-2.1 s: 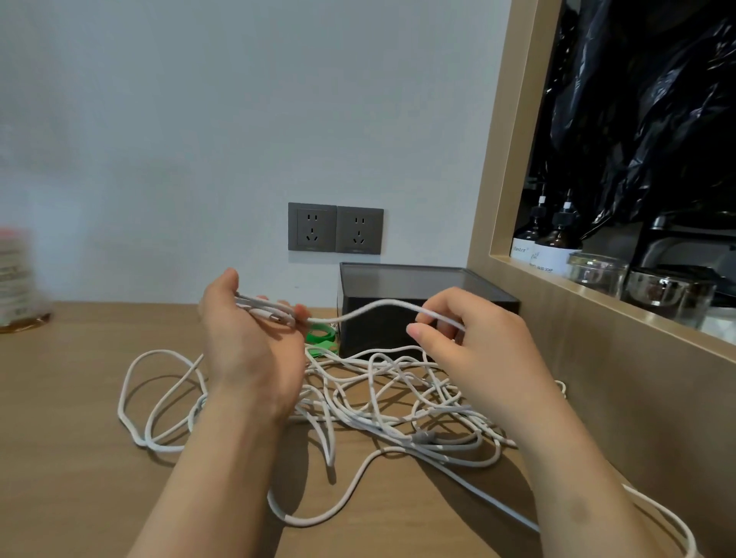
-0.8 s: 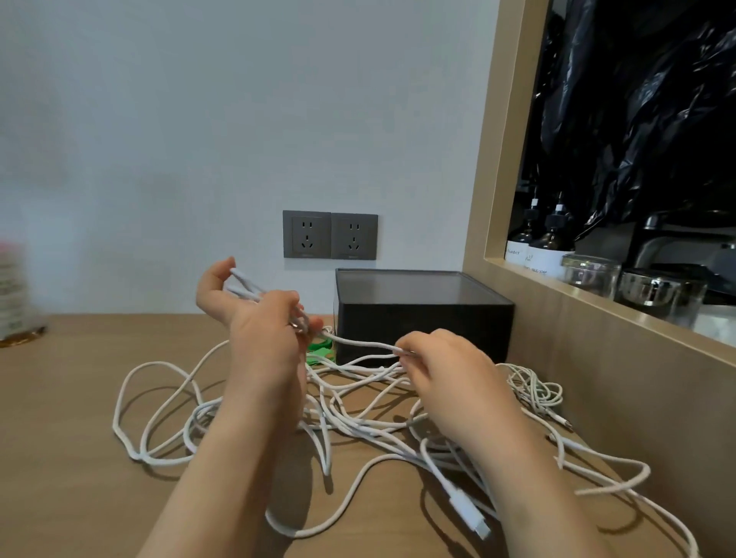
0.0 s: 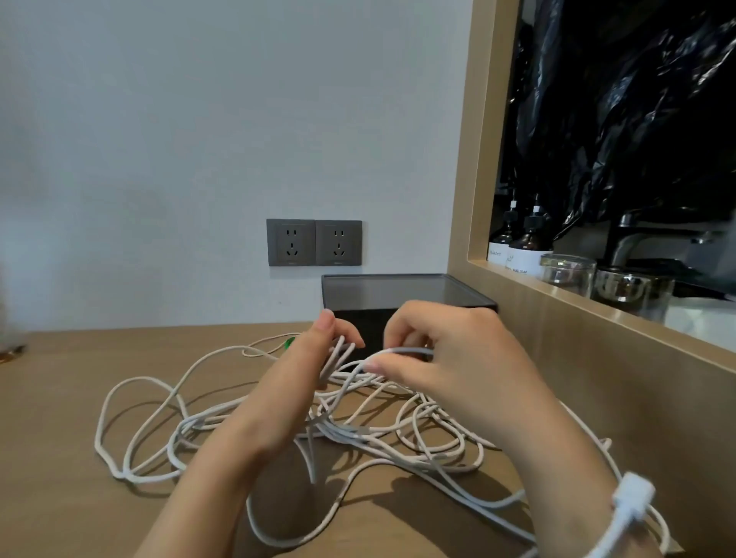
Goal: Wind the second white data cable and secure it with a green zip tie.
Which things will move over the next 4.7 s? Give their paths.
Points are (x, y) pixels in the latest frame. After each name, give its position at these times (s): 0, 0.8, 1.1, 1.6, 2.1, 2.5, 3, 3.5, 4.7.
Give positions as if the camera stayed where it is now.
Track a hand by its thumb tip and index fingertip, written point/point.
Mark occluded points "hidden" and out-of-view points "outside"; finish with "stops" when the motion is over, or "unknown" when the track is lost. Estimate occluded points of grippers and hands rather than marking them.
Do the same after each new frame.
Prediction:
white data cable: (339, 359) (360, 354) (359, 351) (330, 345) (327, 336) (333, 336) (311, 326) (272, 351) (342, 369)
left hand: (325, 302)/(359, 354) (387, 348)/(392, 353) (386, 342)/(403, 353) (341, 310)/(360, 321) (363, 332)/(368, 341) (343, 298)/(370, 300) (294, 288)/(330, 300) (226, 302)/(250, 302) (334, 288)/(385, 351)
right hand: (352, 356)/(381, 355) (388, 321)/(418, 340) (395, 315)/(411, 337) (396, 314)/(393, 317) (389, 315)/(399, 324) (368, 334)/(376, 340) (350, 359)/(328, 329) (368, 374)/(327, 363) (384, 308)/(374, 316)

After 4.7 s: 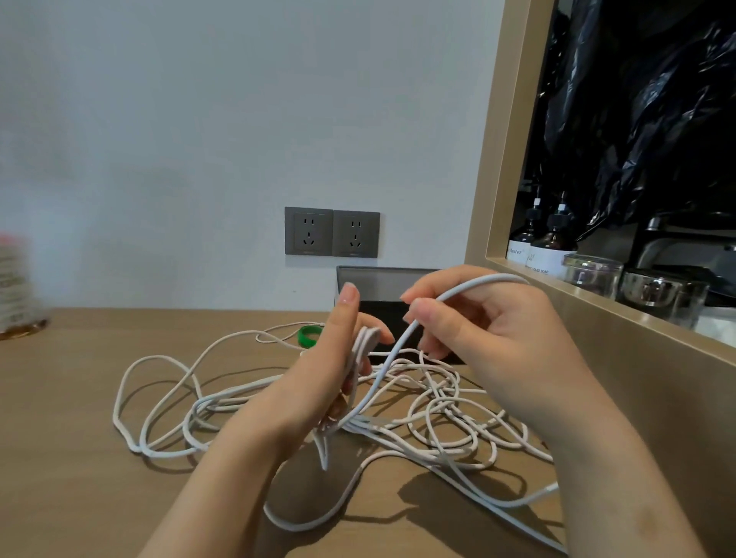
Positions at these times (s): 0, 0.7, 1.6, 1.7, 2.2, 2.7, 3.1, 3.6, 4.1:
white data cable: (361, 357) (389, 364) (350, 347) (350, 335) (326, 336) (312, 336) (314, 336) (255, 331) (353, 360)
left hand: (357, 275)/(403, 343) (433, 380)/(443, 374) (383, 338)/(398, 319) (401, 355)/(401, 316) (318, 269)/(355, 275) (278, 269)/(327, 273) (269, 281)/(310, 279) (230, 288)/(229, 286) (360, 304)/(385, 319)
right hand: (409, 296)/(398, 304) (439, 283)/(436, 293) (423, 322)/(419, 323) (436, 308)/(428, 316) (424, 301)/(419, 305) (380, 327)/(375, 330) (352, 363)/(338, 352) (360, 403)/(318, 428) (359, 352)/(361, 357)

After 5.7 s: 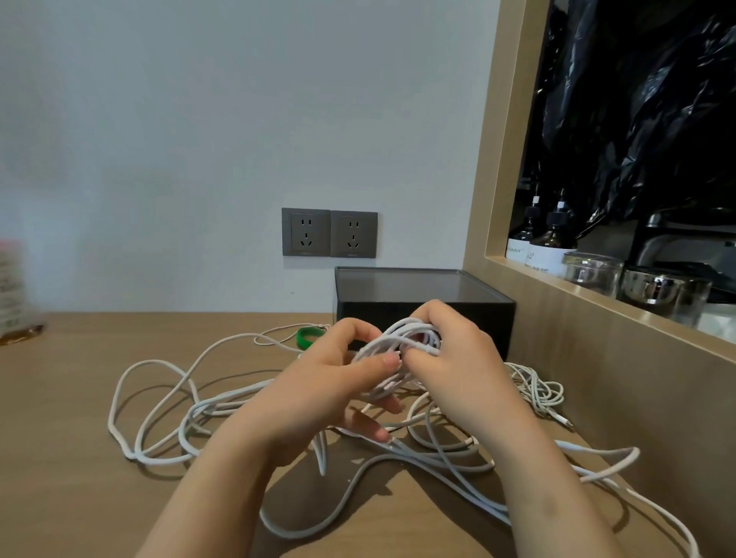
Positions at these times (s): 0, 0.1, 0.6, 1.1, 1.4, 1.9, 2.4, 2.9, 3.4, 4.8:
white data cable: (403, 349) (401, 341) (379, 340) (390, 352) (385, 362) (356, 364) (258, 309) (225, 312) (216, 313) (301, 350)
green hook-and-loop tie: (316, 353) (316, 353) (316, 353) (316, 353) (316, 353) (316, 353) (316, 353) (315, 354) (313, 355) (334, 375)
left hand: (404, 360)/(400, 342) (390, 328)/(398, 331) (353, 297)/(378, 322) (374, 320)/(391, 321) (384, 344)/(388, 325) (351, 340)/(351, 357) (242, 295)/(239, 304) (208, 301)/(208, 308) (199, 300)/(198, 305) (292, 335)/(300, 341)
right hand: (395, 339)/(397, 337) (399, 332)/(399, 327) (394, 299)/(385, 308) (397, 323)/(399, 327) (397, 333)/(394, 340) (365, 337)/(367, 339) (312, 279)/(303, 285) (291, 334)/(287, 338) (305, 314)/(296, 312) (344, 369)/(344, 354)

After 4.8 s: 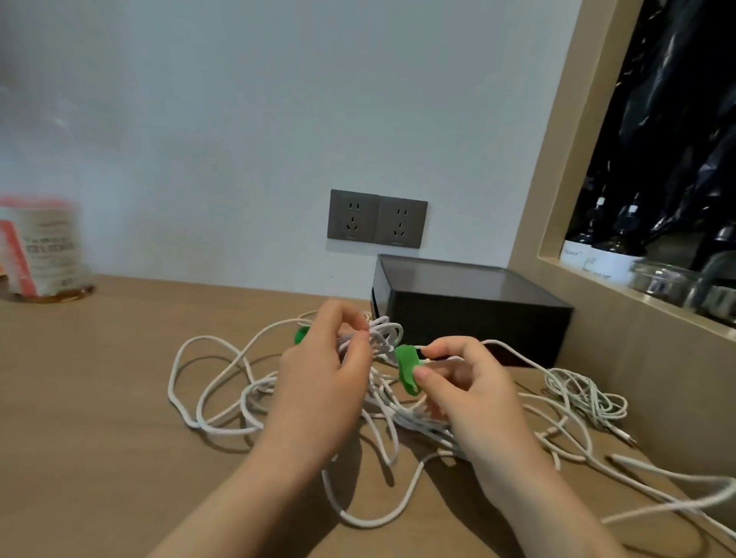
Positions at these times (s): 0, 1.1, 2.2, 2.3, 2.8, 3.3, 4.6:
white data cable: (375, 338) (408, 403) (388, 416) (388, 418) (367, 403) (396, 381) (402, 392)
green hook-and-loop tie: (407, 367) (416, 393) (398, 395) (397, 396) (375, 391) (499, 381) (440, 405)
left hand: (365, 322)/(376, 330) (407, 365)/(421, 385) (398, 374)/(412, 397) (395, 375)/(410, 401) (377, 361)/(391, 377) (381, 350)/(396, 358) (377, 352)/(394, 374)
right hand: (411, 361)/(415, 347) (411, 386)/(423, 386) (398, 403)/(405, 409) (398, 404)/(404, 410) (376, 423)/(385, 420) (518, 362)/(520, 357) (438, 364)/(419, 362)

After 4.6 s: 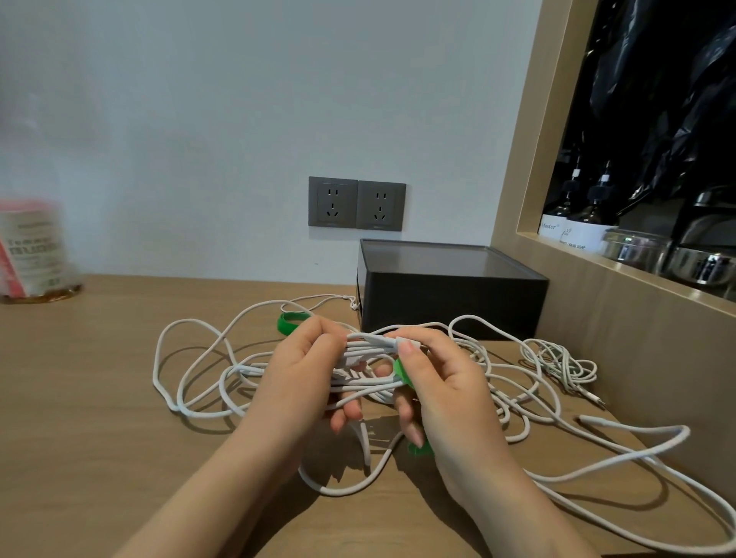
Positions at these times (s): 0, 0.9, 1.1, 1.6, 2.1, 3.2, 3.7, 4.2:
white data cable: (366, 364) (399, 367) (400, 371) (391, 371) (371, 362) (379, 370) (372, 366) (378, 365)
green hook-and-loop tie: (404, 374) (429, 371) (436, 366) (421, 366) (406, 371) (411, 382) stops
left hand: (343, 328)/(359, 347) (404, 374)/(399, 342) (395, 357)/(396, 334) (378, 346)/(371, 345) (353, 314)/(378, 326) (383, 360)/(367, 341) (412, 411)/(398, 329) (370, 333)/(386, 318)
right hand: (399, 335)/(379, 334) (423, 338)/(410, 341) (434, 330)/(418, 335) (420, 331)/(406, 331) (402, 334)/(384, 337) (410, 331)/(399, 330) (413, 332)/(396, 336) (406, 332)/(395, 334)

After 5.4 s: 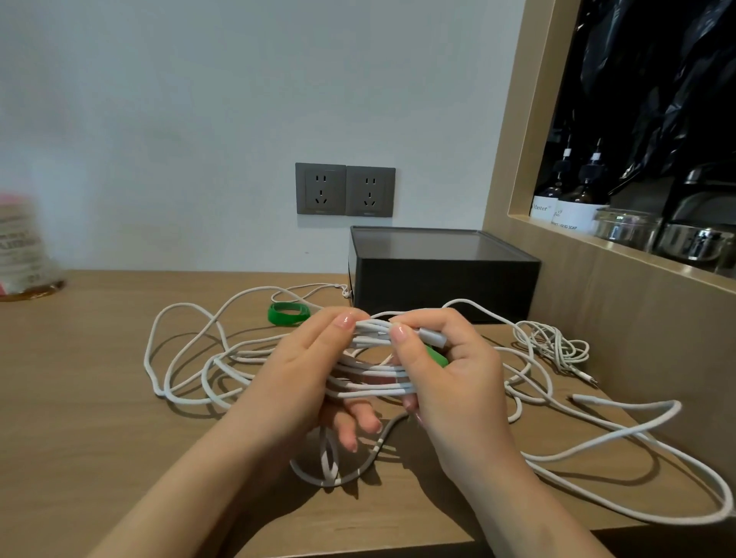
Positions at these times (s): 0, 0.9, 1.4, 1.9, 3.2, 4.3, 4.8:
white data cable: (370, 359) (360, 344) (354, 339) (365, 340) (340, 318) (361, 346) (354, 346)
green hook-and-loop tie: (436, 358) (392, 330) (370, 305) (371, 310) (349, 303) (358, 328) (347, 326)
left hand: (359, 314)/(386, 325) (345, 316)/(361, 329) (376, 339)/(369, 315) (377, 346)/(370, 328) (321, 305)/(342, 297) (387, 367)/(357, 305) (379, 356)/(350, 279)
right hand: (387, 322)/(384, 327) (401, 305)/(396, 306) (371, 281)/(383, 304) (374, 297)/(371, 298) (346, 314)/(350, 311) (376, 333)/(367, 354) (366, 327)/(355, 343)

